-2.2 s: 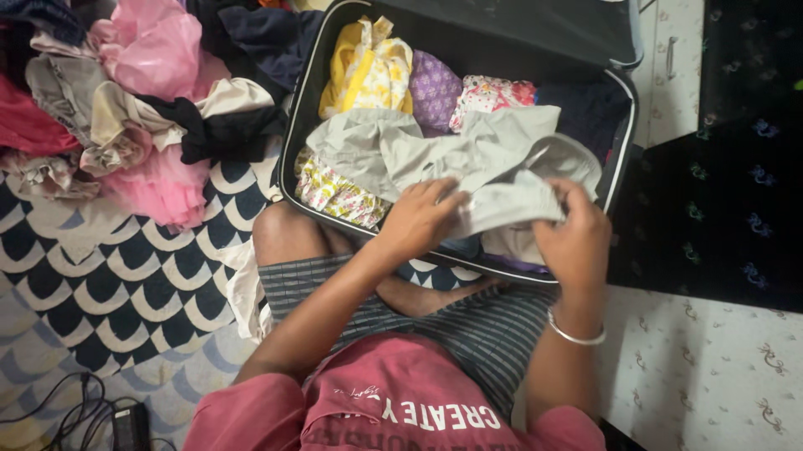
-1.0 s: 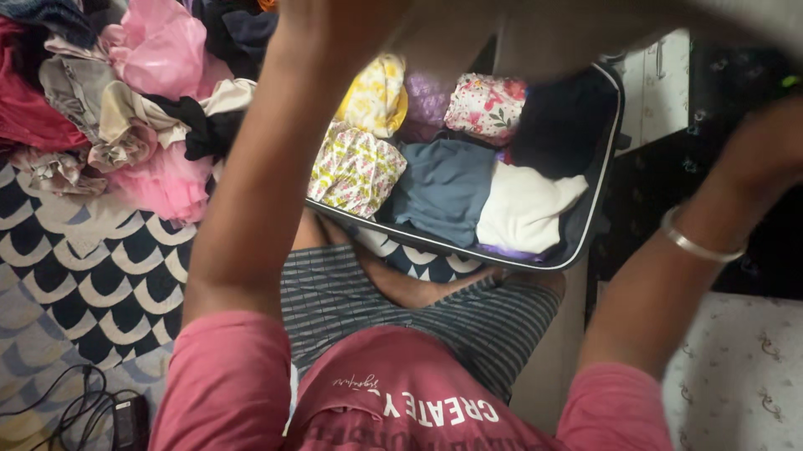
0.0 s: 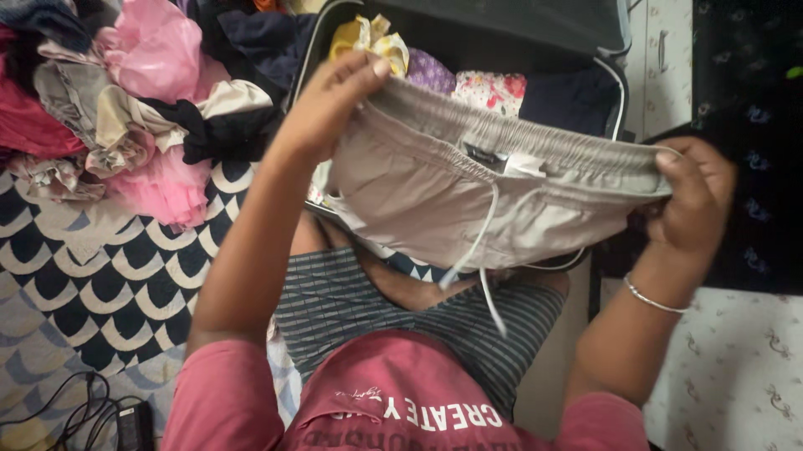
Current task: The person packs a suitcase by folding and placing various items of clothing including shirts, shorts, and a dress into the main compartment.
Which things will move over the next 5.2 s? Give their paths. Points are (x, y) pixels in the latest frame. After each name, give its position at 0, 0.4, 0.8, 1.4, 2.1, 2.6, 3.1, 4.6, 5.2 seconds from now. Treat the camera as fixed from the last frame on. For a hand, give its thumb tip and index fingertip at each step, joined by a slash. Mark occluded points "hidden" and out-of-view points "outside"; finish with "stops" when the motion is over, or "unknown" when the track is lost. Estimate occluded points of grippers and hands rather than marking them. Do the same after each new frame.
light grey drawstring shorts: (489, 190) (473, 218) (484, 152) (471, 136) (532, 108) (481, 129) (442, 131) (443, 170) (443, 173)
left hand: (385, 73)/(390, 77) (378, 198)/(390, 170) (414, 61)/(418, 72) (480, 147)/(472, 138) (481, 63)/outside (480, 28)/outside (304, 9)/outside (364, 136)/(351, 108) (348, 141)/(329, 128)
right hand: (667, 163)/(654, 159) (589, 235)/(593, 206) (595, 101)/(591, 102) (466, 172)/(469, 146) (653, 49)/(640, 33) (508, 140)/(515, 95) (597, 157)/(596, 143) (539, 181)/(558, 175) (535, 181)/(550, 176)

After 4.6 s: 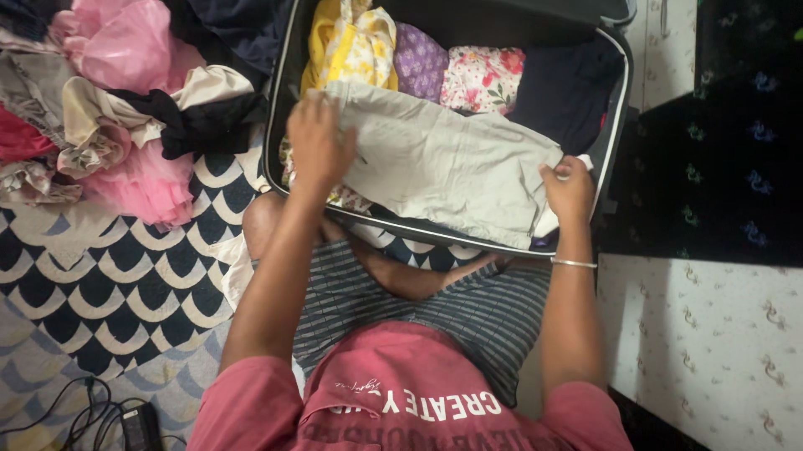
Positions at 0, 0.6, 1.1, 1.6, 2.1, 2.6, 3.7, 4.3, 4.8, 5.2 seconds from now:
light grey drawstring shorts: (439, 163) (441, 165) (439, 158) (390, 136) (384, 147) (494, 83) (443, 178) (452, 180) (440, 181) (440, 181)
left hand: (353, 132)/(338, 103) (337, 137)/(315, 123) (338, 137)/(322, 134) (329, 130)/(320, 134) (344, 146)/(332, 143) (449, 136)/(447, 119) (390, 170)/(402, 166) (442, 208)/(446, 161) (358, 149)/(353, 130) (200, 120)/(176, 129)
right hand: (540, 169)/(560, 161) (536, 169)/(552, 163) (519, 154)/(537, 136) (353, 120)/(362, 99) (444, 156)/(439, 156) (540, 208)/(536, 205) (449, 236)/(448, 217) (426, 248)/(433, 227) (415, 246)/(427, 214) (414, 245)/(426, 212)

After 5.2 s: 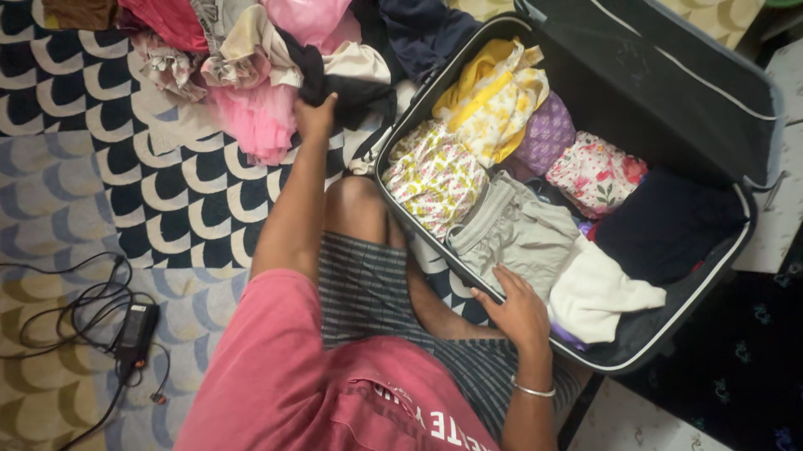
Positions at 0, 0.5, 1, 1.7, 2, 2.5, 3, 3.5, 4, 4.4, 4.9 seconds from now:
small black leggings with white print: (336, 88) (333, 76) (466, 150) (631, 237) (601, 234) (633, 273) (604, 268) (633, 268) outside (767, 339) outside
left hand: (338, 90)/(313, 87) (312, 59)/(311, 58) (454, 137)/(465, 59) (678, 178)/(676, 179) (622, 150)/(617, 142) (606, 303)/(611, 287) (610, 242)/(628, 242) (663, 255)/(668, 255) (755, 186)/(751, 175) (676, 277)/(733, 209) outside
right hand: (475, 292)/(497, 268) (477, 295)/(500, 272) (502, 273)/(540, 230) (545, 290)/(614, 251) (616, 291)/(644, 271) (678, 333)/(679, 288) (556, 322)/(620, 271) (596, 310)/(638, 281) outside outside outside

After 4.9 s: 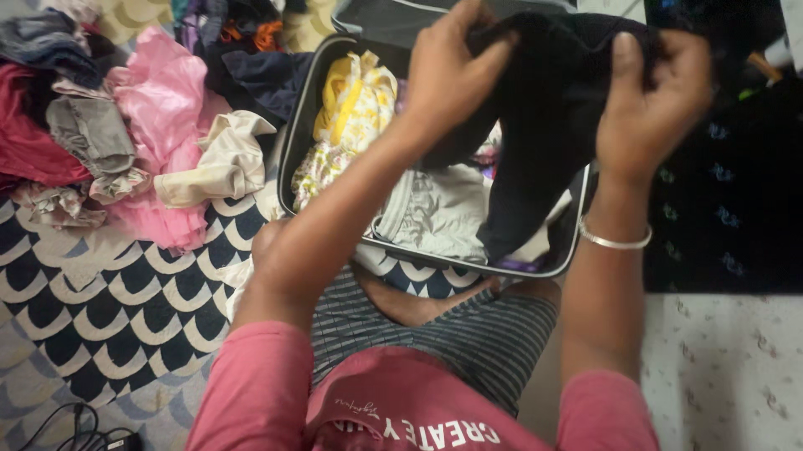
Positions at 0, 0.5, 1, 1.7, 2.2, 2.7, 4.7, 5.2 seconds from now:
small black leggings with white print: (540, 106) (533, 95) (496, 95) (500, 120) (486, 168) (506, 162) (501, 80) (497, 89)
left hand: (512, 35)/(491, 24) (498, 24)/(487, 11) (474, 16)/(470, 17) (510, 122)/(508, 33) (473, 149)/(499, 129) (490, 197)/(492, 166) outside/(471, 9) outside/(494, 17)
right hand: (615, 46)/(631, 48) (630, 54)/(649, 60) (552, 13)/(570, 15) (510, 128)/(539, 90) (500, 163)/(518, 132) (540, 143)/(549, 124) (558, 83)/(574, 96) (452, 167)/(470, 140)

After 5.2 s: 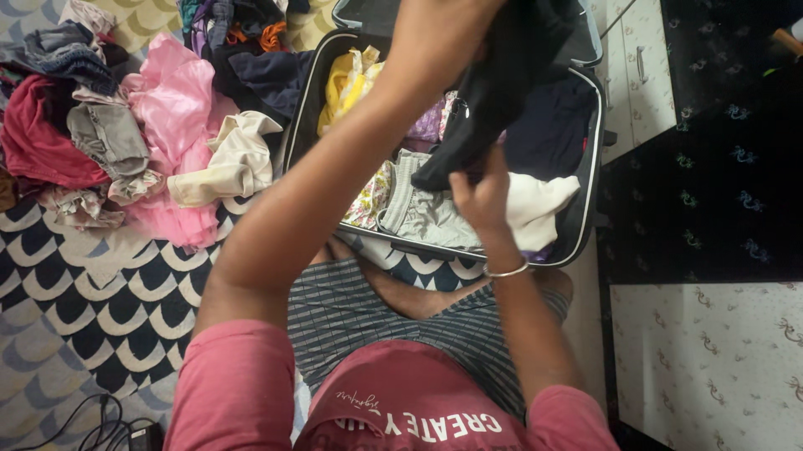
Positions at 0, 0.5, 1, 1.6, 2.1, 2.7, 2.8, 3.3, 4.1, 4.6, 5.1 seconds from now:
small black leggings with white print: (502, 88) (518, 100) (444, 132) (437, 189) (438, 190) (445, 193) (444, 193) (448, 186) (449, 191) (421, 183) (424, 178)
left hand: outside/(497, 15) outside/(521, 3) unknown
right hand: (457, 167)/(475, 140) (420, 171)/(450, 154) (536, 201)/(546, 193) (531, 204)/(541, 200) (530, 220)/(546, 205) (537, 210)/(556, 208) (534, 211)/(552, 208) (544, 210)/(560, 204) (560, 210)/(572, 207) (470, 179)/(484, 169) (474, 202)/(478, 202)

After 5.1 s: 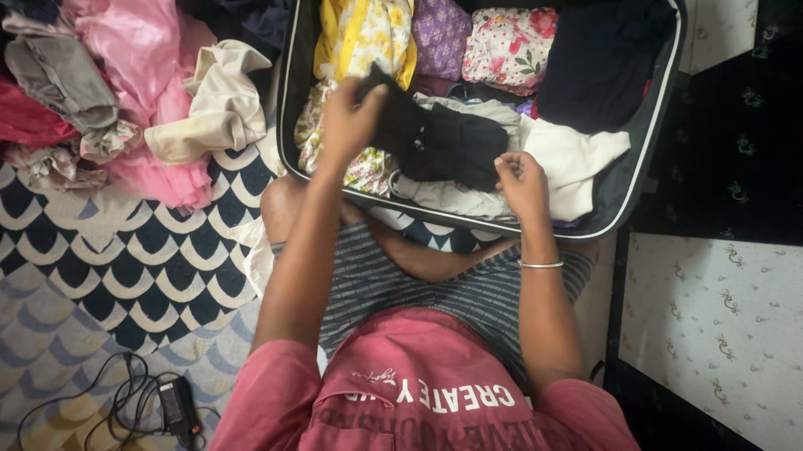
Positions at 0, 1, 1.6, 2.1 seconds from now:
small black leggings with white print: (439, 138) (460, 147) (511, 30) (500, 21)
left hand: (384, 91)/(372, 85) (413, 158)/(405, 146) (413, 157)/(407, 152) (411, 155)/(405, 154)
right hand: (497, 160)/(502, 158) (484, 156)/(495, 148) (556, 20)/(573, 13) (472, 40)/outside

